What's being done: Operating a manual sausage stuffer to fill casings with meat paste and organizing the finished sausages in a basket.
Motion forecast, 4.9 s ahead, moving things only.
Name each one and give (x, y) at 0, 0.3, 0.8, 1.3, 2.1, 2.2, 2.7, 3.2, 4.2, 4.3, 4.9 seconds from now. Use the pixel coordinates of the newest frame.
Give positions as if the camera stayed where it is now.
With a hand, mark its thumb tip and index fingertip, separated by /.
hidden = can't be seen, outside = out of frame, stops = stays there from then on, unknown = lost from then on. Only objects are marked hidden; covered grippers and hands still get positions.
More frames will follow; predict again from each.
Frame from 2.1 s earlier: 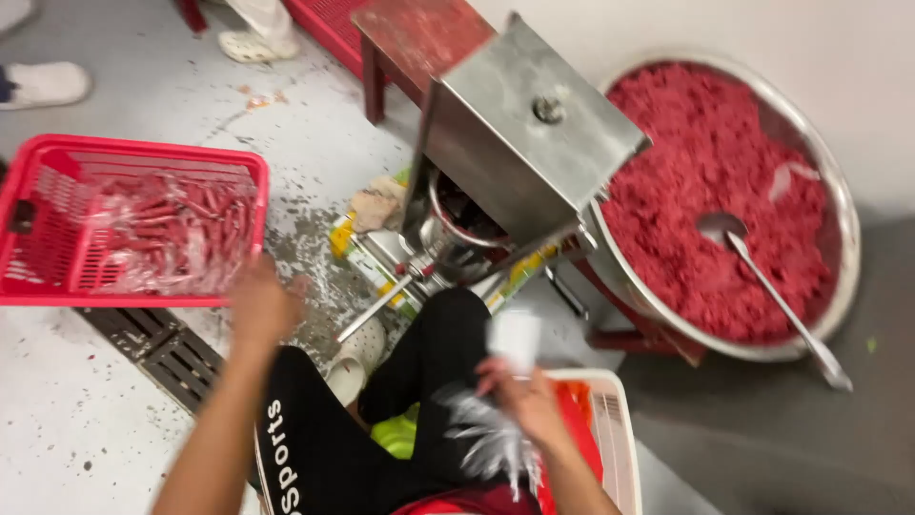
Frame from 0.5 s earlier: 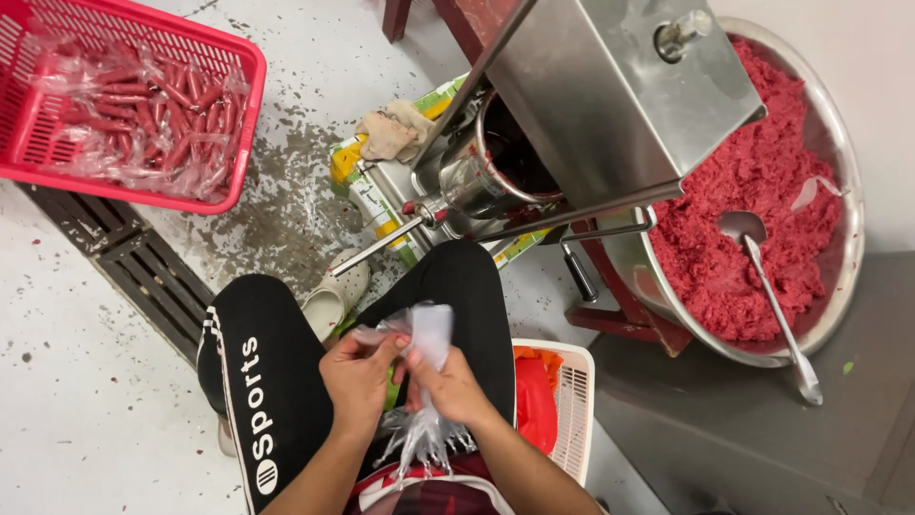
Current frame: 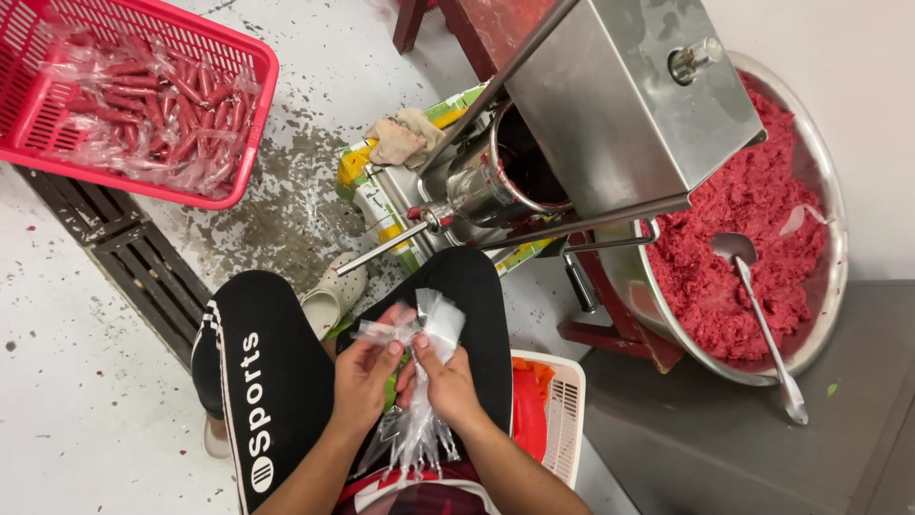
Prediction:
bundle of clear plastic casings: (426, 379) (421, 379) (423, 381) (510, 379) (630, 294) (610, 285) (569, 339) (833, 426) (799, 312) (805, 317) (579, 374)
metal crank with black grip: (579, 282) (579, 282) (579, 282) (579, 282) (579, 282) (577, 280) (535, 331) (784, 428) (793, 247) (806, 256) (686, 280)
clear plastic sausage casing: (383, 333) (371, 339) (382, 321) (309, 286) (329, 278) (336, 273) (362, 257) (394, 248) (341, 274) (352, 264) hidden
left hand: (398, 346)/(399, 314) (396, 334)/(391, 330) (382, 337)/(402, 341) (310, 284)/(301, 280) (334, 278)/(327, 271) (342, 272)/(336, 270) (370, 229)/(366, 230) (420, 230)/(409, 238) (383, 248)/(374, 267) (380, 246)/(371, 269) (284, 189)/(245, 156)
right hand: (416, 337)/(403, 367) (398, 351)/(393, 359) (413, 333)/(401, 343) (536, 317)/(524, 317) (618, 283)/(624, 286) (590, 271)/(599, 280) (519, 336)/(552, 367) (798, 446)/(783, 425) (787, 470)/(793, 434) (771, 467)/(781, 429) (576, 350)/(571, 365)

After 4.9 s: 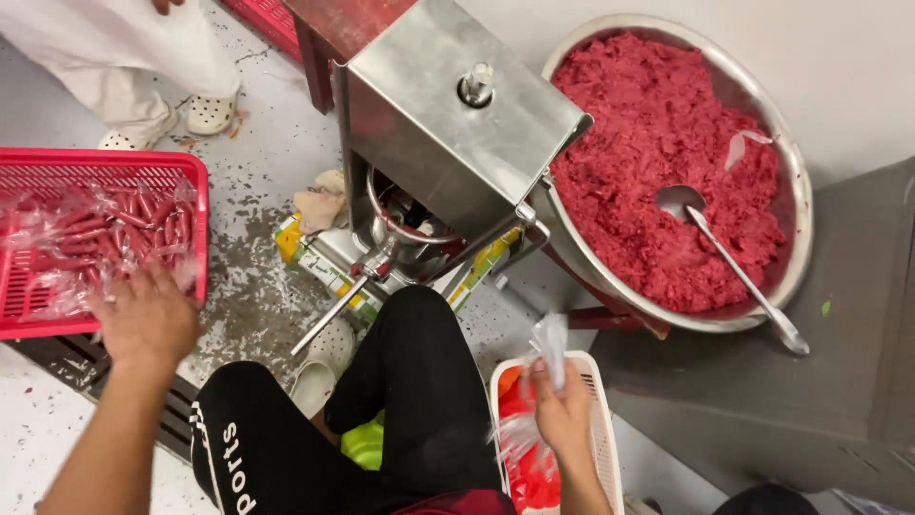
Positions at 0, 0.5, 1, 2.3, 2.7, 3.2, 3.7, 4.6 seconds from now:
bundle of clear plastic casings: (540, 386) (437, 422) (432, 472) (490, 431) (484, 423) (376, 415) (385, 416) (348, 441)
metal crank with black grip: (628, 255) (503, 323) stops
clear plastic sausage casing: hidden (393, 395) (330, 414) (285, 370) (287, 382) (328, 421) (310, 451) (306, 447)
left hand: (209, 297)/(165, 278) (335, 402)/(405, 371) (292, 374)/(298, 369) (299, 357)/(291, 358) (290, 368)/(287, 362) (332, 433)/(336, 422) (315, 447)/(320, 428) (316, 462)/(326, 461)
right hand: (530, 363)/(532, 378) (423, 395)/(413, 395) (414, 458)/(411, 474) (472, 417)/(479, 431) (465, 416)/(479, 424) (351, 425)/(371, 424) (353, 435)/(356, 423) (323, 451)/(357, 454)

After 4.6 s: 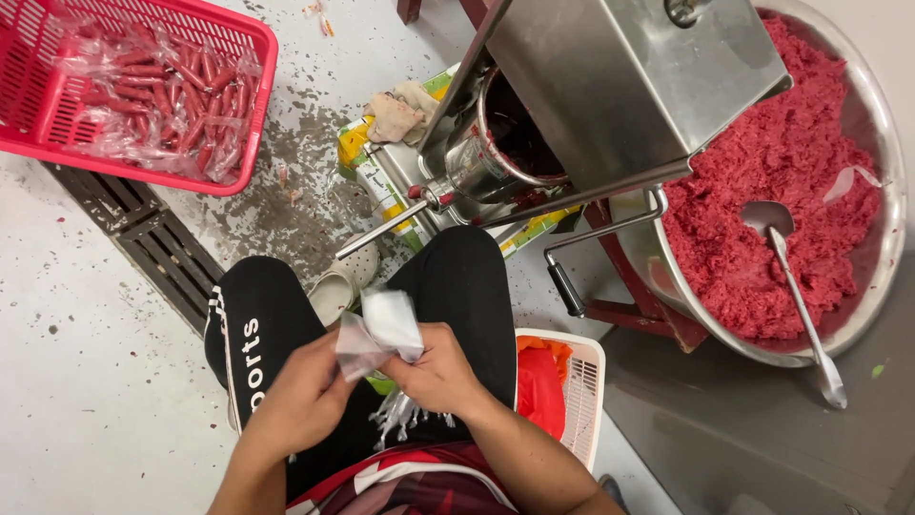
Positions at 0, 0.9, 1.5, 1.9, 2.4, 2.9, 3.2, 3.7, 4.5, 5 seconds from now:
bundle of clear plastic casings: (396, 355) (523, 357) (578, 304) outside (724, 219) (717, 215) (827, 207) (531, 379) (441, 371) (451, 397)
metal crank with black grip: (565, 288) (565, 288) (548, 300) outside (719, 207) (713, 197) (836, 170) (535, 340) (548, 336) (548, 336)
clear plastic sausage casing: (355, 348) (324, 265) (390, 235) (376, 242) (347, 253) (340, 259) (353, 256) hidden hidden hidden
left hand: (362, 365)/(371, 367) (334, 266)/(323, 256) (408, 208)/(401, 219) (390, 237)/(382, 249) (376, 239)/(380, 246) (371, 242)/(369, 257) (365, 249)/(359, 264) (264, 181)/(263, 153) (431, 354)/(421, 306) (318, 250)/(326, 247)
right hand: (371, 356)/(402, 369) (519, 326)/(506, 324) (536, 301)/(559, 329) outside (723, 212)/(741, 226) (709, 213)/(724, 222) (801, 192)/(822, 201) (533, 352)/(533, 352) (423, 345)/(423, 351) (443, 368)/(438, 388)

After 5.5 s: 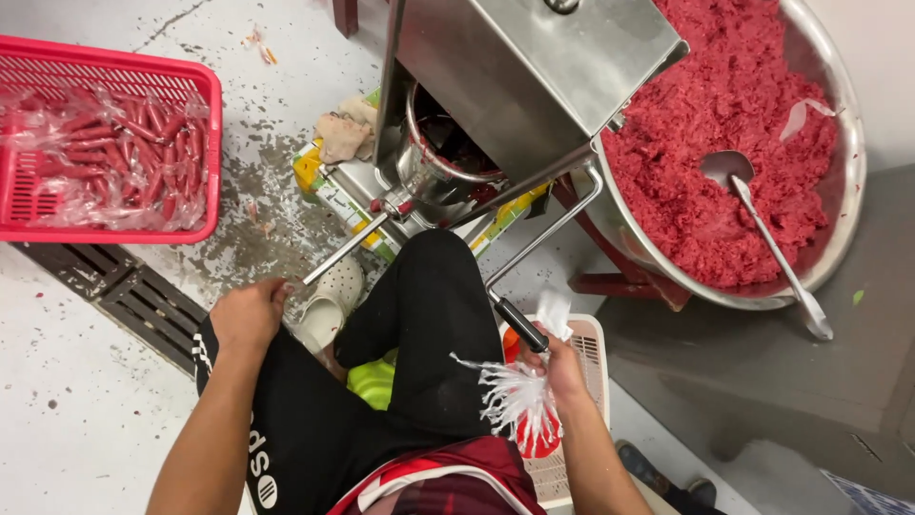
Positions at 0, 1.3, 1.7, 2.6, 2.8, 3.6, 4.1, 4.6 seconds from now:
bundle of clear plastic casings: (535, 369) (524, 367) (525, 368) (684, 200) (710, 171) (562, 275) (839, 159) (526, 365)
metal crank with black grip: (520, 325) (520, 325) (520, 325) (681, 180) (705, 159) (548, 255) (859, 95) (517, 352)
clear plastic sausage casing: (296, 308) (301, 319) (307, 301) (350, 269) (347, 267) (302, 296) (271, 260) hidden
left hand: (285, 292)/(283, 283) (293, 299)/(281, 293) (311, 291)/(302, 281) (381, 223)/(370, 229) (361, 251)/(358, 262) (333, 267)/(336, 285) (249, 254)/(256, 256) (359, 293)/(345, 267)
right hand: (535, 327)/(532, 347) (535, 317)/(517, 334) (537, 314)/(515, 338) unknown

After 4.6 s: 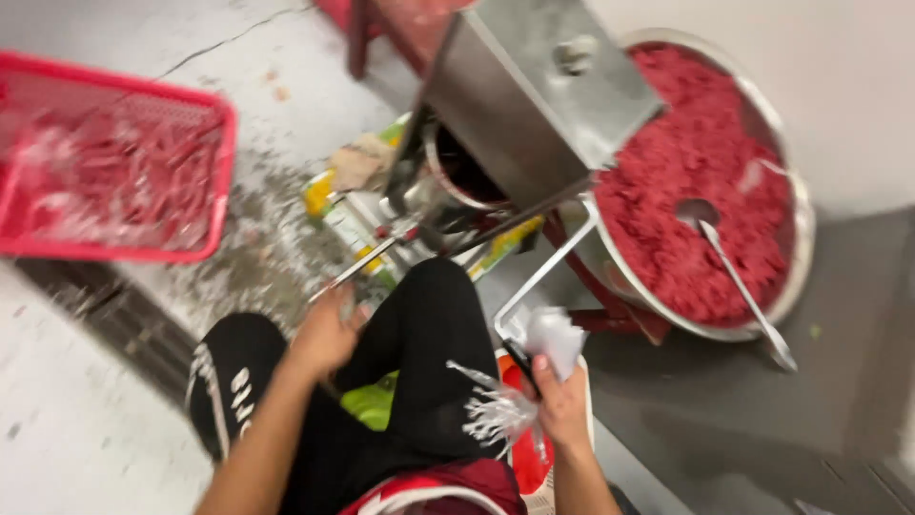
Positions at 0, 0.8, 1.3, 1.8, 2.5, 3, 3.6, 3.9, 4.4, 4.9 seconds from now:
bundle of clear plastic casings: (529, 379) (439, 401) (433, 406) (503, 395) (531, 389) (597, 388) (596, 392) (667, 374) (647, 239) (559, 396)
metal crank with black grip: (523, 365) (615, 394) (615, 394) (615, 394) (615, 394) (617, 388) (608, 381) (629, 370) (629, 248) (537, 366)
clear plastic sausage casing: hidden hidden (398, 352) (288, 315) (303, 317) (301, 314) (338, 290) (332, 302) (348, 298) (328, 308)
left hand: (366, 313)/(353, 288) (425, 361)/(429, 349) (403, 360)/(411, 335) (292, 308)/(282, 300) (311, 313)/(304, 301) (304, 308)/(303, 305) (354, 264)/(343, 288) (333, 296)/(331, 300) (358, 284)/(358, 287) (347, 278)/(354, 293)
right hand: (542, 357)/(534, 390) (431, 369)/(436, 400) (423, 368)/(421, 376) (510, 344)/(496, 350) (562, 338)/(539, 346) (659, 418)/(598, 377) (653, 450)/(601, 385) (654, 390)/(666, 388) (646, 232)/(644, 239) (555, 363)/(562, 415)

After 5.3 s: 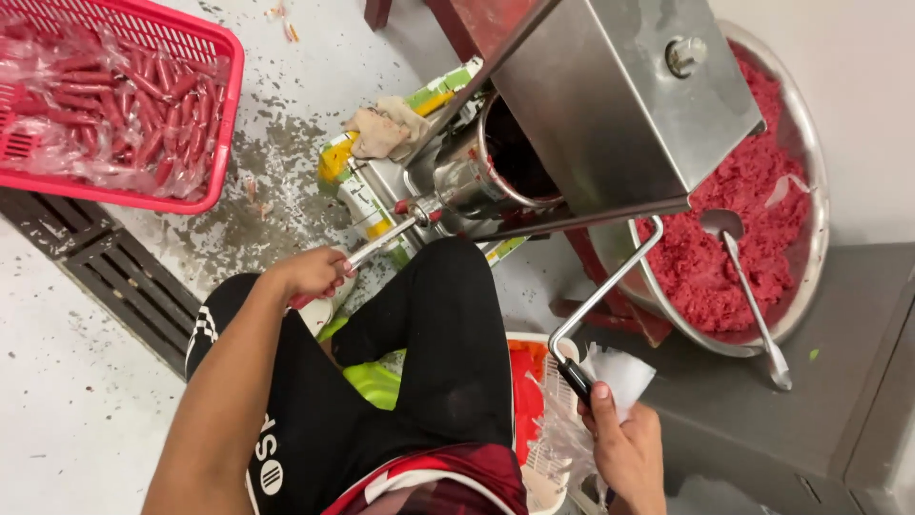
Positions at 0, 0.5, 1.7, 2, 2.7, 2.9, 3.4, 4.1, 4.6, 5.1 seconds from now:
bundle of clear plastic casings: (598, 408) (565, 327) (483, 418) (517, 395) (495, 393) (494, 393) (489, 392) (489, 389) (610, 298) (603, 403)
metal crank with black grip: (580, 385) (560, 292) (585, 270) (585, 270) (585, 270) (585, 270) (585, 270) (585, 270) (591, 274) (576, 388)
clear plastic sausage casing: (315, 289) (305, 277) (323, 86) stops
clear plastic sausage casing: hidden hidden (310, 275) (302, 279) (314, 281) (304, 290) (304, 282) (333, 288) (362, 256) (377, 243)
left hand: (346, 262)/(350, 278) (320, 282)/(310, 283) (310, 265)/(301, 261) (292, 266)/(292, 261) (318, 279)/(313, 274) (300, 284)/(290, 282) (300, 276)/(289, 266) (350, 255)/(346, 271) (372, 254)/(364, 250) (385, 242)/(377, 255)
right hand: (601, 383)/(579, 418) (577, 300)/(561, 322) (475, 390)/(464, 408) (516, 362)/(503, 376) (492, 369)/(481, 380) (490, 368)/(478, 382) (477, 364)/(471, 377) (475, 363)/(474, 377) (582, 282)/(594, 271) (560, 408)/(580, 402)

